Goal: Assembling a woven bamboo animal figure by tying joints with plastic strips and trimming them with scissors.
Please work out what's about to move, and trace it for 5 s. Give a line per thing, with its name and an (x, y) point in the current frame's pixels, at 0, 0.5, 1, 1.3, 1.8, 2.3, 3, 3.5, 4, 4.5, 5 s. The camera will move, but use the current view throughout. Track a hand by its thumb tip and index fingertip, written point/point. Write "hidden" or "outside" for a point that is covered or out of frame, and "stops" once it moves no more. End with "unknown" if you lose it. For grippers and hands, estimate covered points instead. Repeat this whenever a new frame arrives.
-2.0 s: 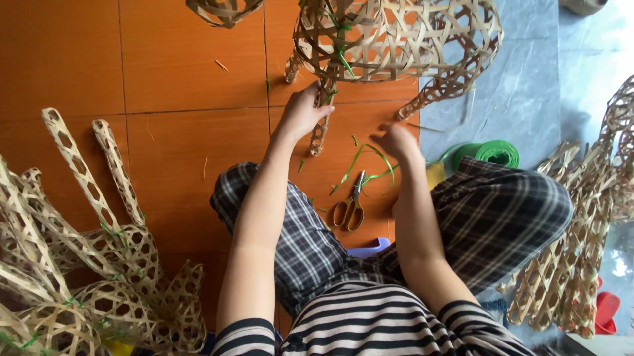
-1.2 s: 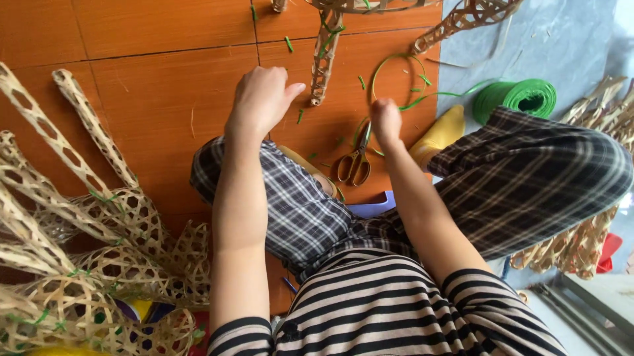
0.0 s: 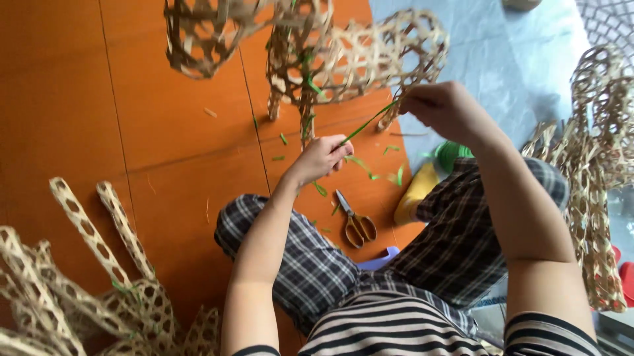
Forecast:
woven bamboo animal figure: (322, 54) (322, 54) (322, 54) (322, 54) (322, 54) (322, 54) (320, 54) (320, 54) (318, 54) (309, 52) (315, 51)
green plastic strip: (369, 123) (391, 143) (380, 120) (351, 124) (347, 133) (328, 136) (331, 109) (324, 106) (318, 107) stops
left hand: (351, 148)/(352, 155) (273, 169)/(265, 169) (353, 144)/(354, 118) (330, 137)/(333, 135) (336, 157)/(341, 148) (322, 142)/(326, 152) (319, 112)/(309, 116) (317, 114)/(311, 118) (312, 116)/(307, 117) (289, 104)/(286, 95) (302, 104)/(295, 96)
right hand: (407, 107)/(406, 112) outside (392, 109)/(393, 98) (365, 113)/(364, 115) (358, 120)/(357, 127) (329, 140)/(327, 138) (342, 112)/(344, 115) (335, 108)/(333, 107) (323, 107)/(324, 111) (322, 109)/(322, 113) (325, 106)/(321, 107)

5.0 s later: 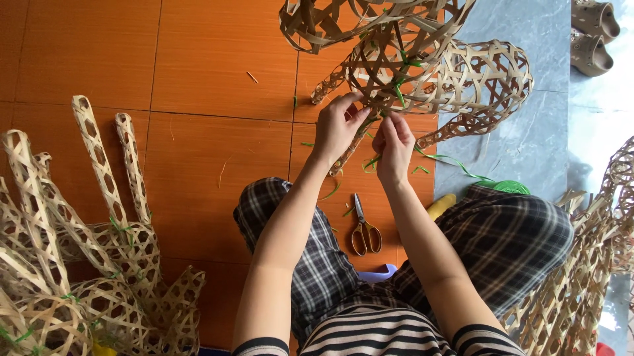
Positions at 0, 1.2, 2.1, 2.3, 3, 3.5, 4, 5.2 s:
woven bamboo animal figure: (416, 64) (419, 59) (408, 59) (403, 57) (404, 55) (403, 49) (404, 56) (403, 55)
green plastic strip: (379, 118) (382, 111) (371, 105) (365, 109) (378, 164) (373, 164) (373, 163) (386, 117)
left hand: (369, 108)/(365, 98) (377, 103)/(371, 97) (369, 103)/(365, 95) (366, 102)/(365, 90) (368, 101)/(373, 89) stops
right hand: (388, 118)/(384, 117) (388, 116)/(391, 114) (378, 116)/(375, 101) (377, 116)/(367, 102) (385, 116)/(373, 90) (386, 119)/(372, 91) (388, 122)/(375, 94) (393, 116)/(397, 114)

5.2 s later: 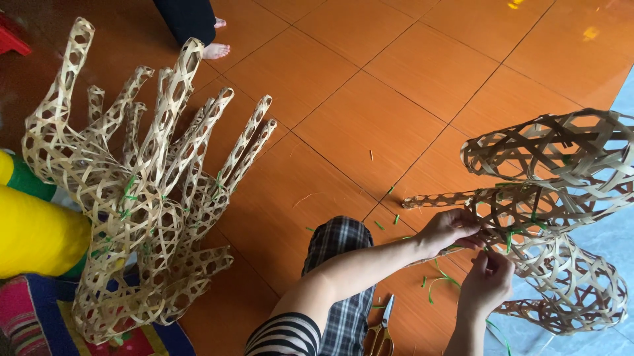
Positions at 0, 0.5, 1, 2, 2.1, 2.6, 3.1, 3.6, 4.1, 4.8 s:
green plastic strip: (480, 250) (478, 249) (480, 243) (456, 291) (455, 295) (439, 279) (464, 282) (443, 274) (435, 263) (446, 261)
left hand: (477, 228)/(483, 225) (469, 226)/(471, 221) (444, 210)/(438, 216) (475, 259)/(480, 257) (476, 263)/(479, 257) (474, 260)/(475, 258) (463, 250)/(465, 257) (470, 247)/(472, 250) (459, 245)/(453, 246) (468, 257)/(476, 260)
right hand: (486, 253)/(491, 254) (485, 254)/(490, 257) (487, 254)/(490, 258) (478, 267)/(474, 270) (473, 267)/(469, 270) (483, 263)/(483, 255) (472, 263)/(478, 261) (476, 257)/(479, 247) (490, 259)/(487, 265) (490, 255)/(494, 253)

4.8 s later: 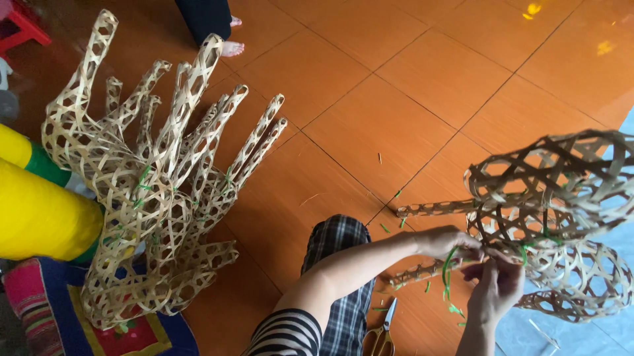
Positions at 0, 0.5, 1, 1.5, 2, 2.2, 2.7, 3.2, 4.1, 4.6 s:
woven bamboo animal figure: (540, 227) (540, 227) (523, 225) (517, 224) (527, 228) (524, 229) (523, 228) (514, 228) (499, 231) (499, 230)
green plastic strip: (449, 265) (457, 272) (445, 275) (453, 255) (462, 249) (463, 246) (459, 243) (444, 244) (433, 250) (432, 250)
left hand: (471, 261)/(479, 265) (482, 252)/(484, 255) (470, 245)/(473, 245) (456, 242)/(463, 245) (452, 243)/(459, 246) (451, 240)/(459, 241) (450, 243)/(457, 235) (440, 250)/(441, 243) (424, 242)/(419, 243) (430, 240)/(431, 240)
right hand: (493, 259)/(497, 258) (485, 259)/(496, 258) (477, 256)/(479, 245) (449, 258)/(453, 258) (471, 251)/(476, 245) (470, 248)/(468, 249) (468, 247)/(466, 246) (450, 244)/(453, 242) (457, 253)/(457, 246) (430, 269)/(429, 272)

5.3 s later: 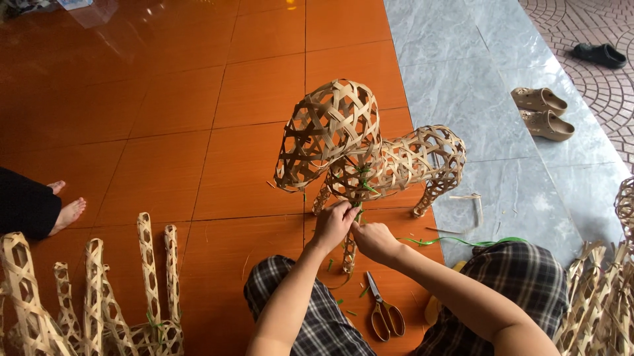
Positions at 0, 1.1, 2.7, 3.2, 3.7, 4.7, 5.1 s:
woven bamboo animal figure: (371, 163) (373, 156) (374, 129) (358, 140) (370, 144) (363, 148) (356, 150)
yellow-handled scissors: (381, 308) (381, 308) (375, 278) (391, 208) (363, 202) (383, 203) (384, 200)
green plastic strip: (357, 212) (375, 233) (373, 223) (362, 220) (367, 228) (364, 222) (369, 246)
left hand: (359, 207)/(352, 215) (351, 201)/(350, 203) (350, 182)/(349, 192) (333, 185)/(334, 191) (337, 198)/(342, 204) (335, 193)/(343, 187) (342, 182)/(348, 188)
right hand: (359, 235)/(357, 231) (383, 285)/(389, 286) (388, 284)/(383, 280) (392, 217)/(388, 214) (361, 201)/(367, 215) (391, 210)/(400, 220) (392, 208)/(396, 214)

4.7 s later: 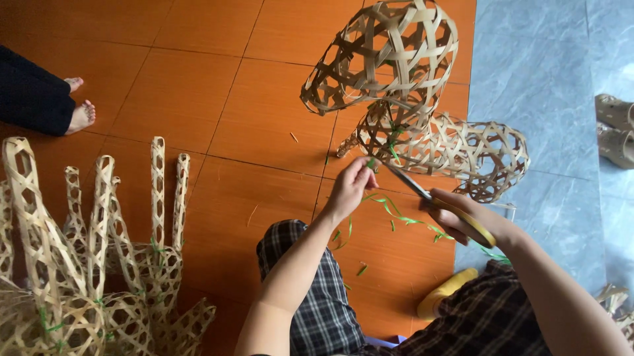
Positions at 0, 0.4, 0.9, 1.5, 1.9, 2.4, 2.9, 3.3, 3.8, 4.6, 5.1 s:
woven bamboo animal figure: (416, 129) (408, 128) (416, 129) (433, 111) (435, 105) (434, 95) (428, 109) (395, 136) (389, 142) (369, 146) (362, 153)
yellow-handled scissors: (436, 203) (435, 197) (422, 183) (428, 191) (440, 224) (379, 245) (354, 270) stops
green plastic strip: (388, 205) (390, 229) stops
left hand: (370, 168)/(380, 164) (383, 160)/(386, 168) (381, 162)/(383, 167) (393, 165)/(390, 168) (376, 183)/(363, 185) (381, 179)/(373, 177) (363, 182)/(351, 163) (359, 184)/(349, 168) (355, 172)/(349, 163) (350, 181)/(344, 184) (352, 182)/(343, 191)
right hand: (434, 209)/(437, 220) (432, 204)/(432, 210) (417, 188)/(419, 196) (433, 191)/(425, 193) (443, 230)/(455, 226) (394, 237)/(392, 239) (399, 223)/(397, 235) (433, 200)/(455, 185) (424, 197)/(431, 190) (445, 190)/(447, 185) (436, 187)/(439, 184)

